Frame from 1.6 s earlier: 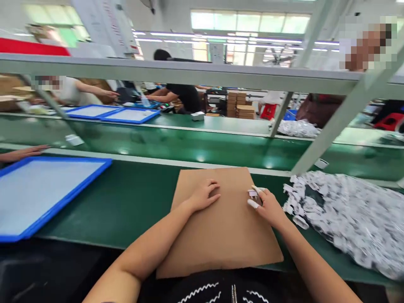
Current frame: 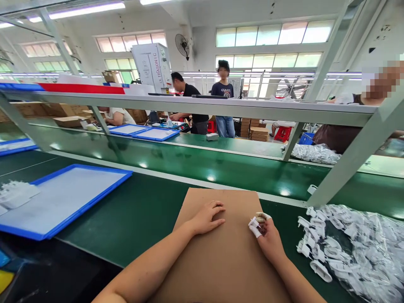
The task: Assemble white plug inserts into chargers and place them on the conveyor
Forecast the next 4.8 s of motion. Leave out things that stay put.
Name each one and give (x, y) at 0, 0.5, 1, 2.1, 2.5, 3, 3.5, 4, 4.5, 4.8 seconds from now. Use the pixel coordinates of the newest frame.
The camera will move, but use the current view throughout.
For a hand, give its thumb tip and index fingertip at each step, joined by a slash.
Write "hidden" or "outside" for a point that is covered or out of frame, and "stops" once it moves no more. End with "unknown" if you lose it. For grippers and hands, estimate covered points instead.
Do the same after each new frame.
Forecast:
white two-pin plug insert: (259, 222) (258, 222) (254, 227) (254, 226) (252, 224) (252, 225) (245, 229) (243, 227) (250, 223) (266, 216)
white charger body: (312, 189) (312, 189) (312, 189) (312, 189) (312, 189) (312, 189) (292, 189) (282, 185) (300, 201) outside
left hand: (223, 221)/(227, 211) (223, 221)/(226, 210) (224, 221)/(228, 210) (224, 221)/(227, 210) (222, 220)/(225, 211) (235, 202)/(231, 199) (256, 184)/(250, 181) (257, 181)/(245, 172) (247, 187)/(246, 180) (243, 220)/(246, 210)
right hand: (251, 224)/(254, 215) (257, 225)/(254, 218) (251, 226)/(251, 229) (251, 226)/(251, 229) (249, 225)/(246, 223) (245, 225)/(244, 221) (239, 231)/(241, 226) (237, 231)/(241, 227) (244, 225)/(246, 222) (260, 214)/(259, 213)

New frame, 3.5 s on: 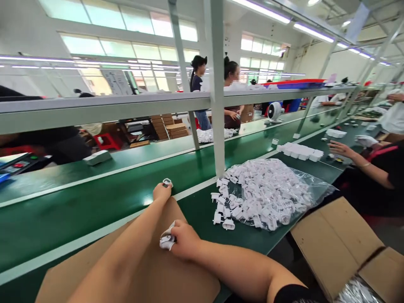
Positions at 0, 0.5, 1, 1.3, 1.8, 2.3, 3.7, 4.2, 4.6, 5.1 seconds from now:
white two-pin plug insert: (167, 241) (171, 240) (175, 233) (146, 231) (107, 257) (86, 282) (145, 258) (140, 261) (140, 260) (122, 200)
white charger body: (167, 183) (164, 181) (162, 193) (132, 245) (118, 266) (119, 269) (136, 262) (133, 263) (132, 266) (127, 202)
left hand: (174, 184)/(167, 184) (174, 179)/(159, 178) (162, 193)/(161, 187) (158, 235)/(163, 220) (161, 254)/(160, 244) (160, 253)/(158, 251) (154, 258)/(156, 247) (155, 263)/(156, 253) unknown
right hand: (163, 247)/(164, 241) (163, 249)/(167, 240) (167, 237)/(169, 231) (168, 218)/(172, 215) (162, 228)/(166, 224) (154, 247)/(150, 244) (156, 260)/(165, 250) (154, 257)/(162, 246) (145, 258)/(160, 233) (154, 247)/(163, 228)

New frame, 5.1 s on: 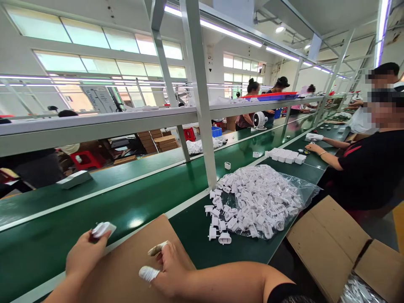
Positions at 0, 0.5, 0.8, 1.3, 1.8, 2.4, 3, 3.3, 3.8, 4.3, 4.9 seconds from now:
white two-pin plug insert: (100, 229) (57, 246) stops
white charger body: (107, 230) (64, 250) stops
right hand: (140, 280)/(151, 255) (141, 280)/(150, 257) (146, 271)/(153, 254) (149, 266)/(153, 253) (150, 265)/(154, 253) (150, 265)/(154, 252) (150, 266)/(154, 252) (149, 266)/(154, 252) (150, 267)/(154, 254) (158, 246)/(161, 236) (199, 215)/(195, 210)

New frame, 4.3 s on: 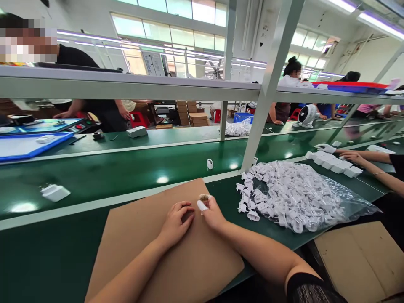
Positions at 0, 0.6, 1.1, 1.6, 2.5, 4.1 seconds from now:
white two-pin plug insert: hidden hidden (202, 203) (209, 195) (210, 203) (199, 210)
white charger body: (210, 164) (210, 164) (210, 164) (199, 181) (175, 221) (175, 222)
left hand: (191, 214)/(194, 212) (192, 209)/(192, 205) (200, 168)/(183, 165) unknown
right hand: (199, 202)/(201, 196) (232, 192)/(228, 186) (207, 207)/(205, 196) (205, 196)/(205, 193) (197, 205)/(198, 196) (197, 210)/(193, 211)

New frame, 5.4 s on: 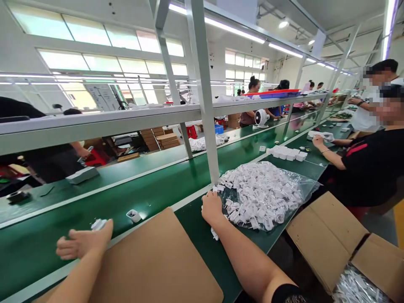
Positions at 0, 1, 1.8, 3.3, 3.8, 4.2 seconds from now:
white two-pin plug insert: (97, 224) (43, 248) stops
white charger body: (102, 226) (50, 252) stops
white two-pin plug insert: hidden (195, 204) (165, 232) (160, 242) (152, 258) (155, 257)
white charger body: (133, 216) (153, 241) (143, 263) (136, 271) (128, 279) (129, 278)
left hand: (116, 219)/(91, 216) (161, 237)/(161, 228) (163, 260)/(163, 249) (162, 266)/(157, 258) (162, 263)/(155, 264) (163, 263)/(156, 264)
right hand: (205, 206)/(204, 202) (196, 206)/(195, 204) (163, 233)/(167, 221) (155, 245)/(158, 235) (157, 254)/(145, 256) (164, 250)/(151, 255)

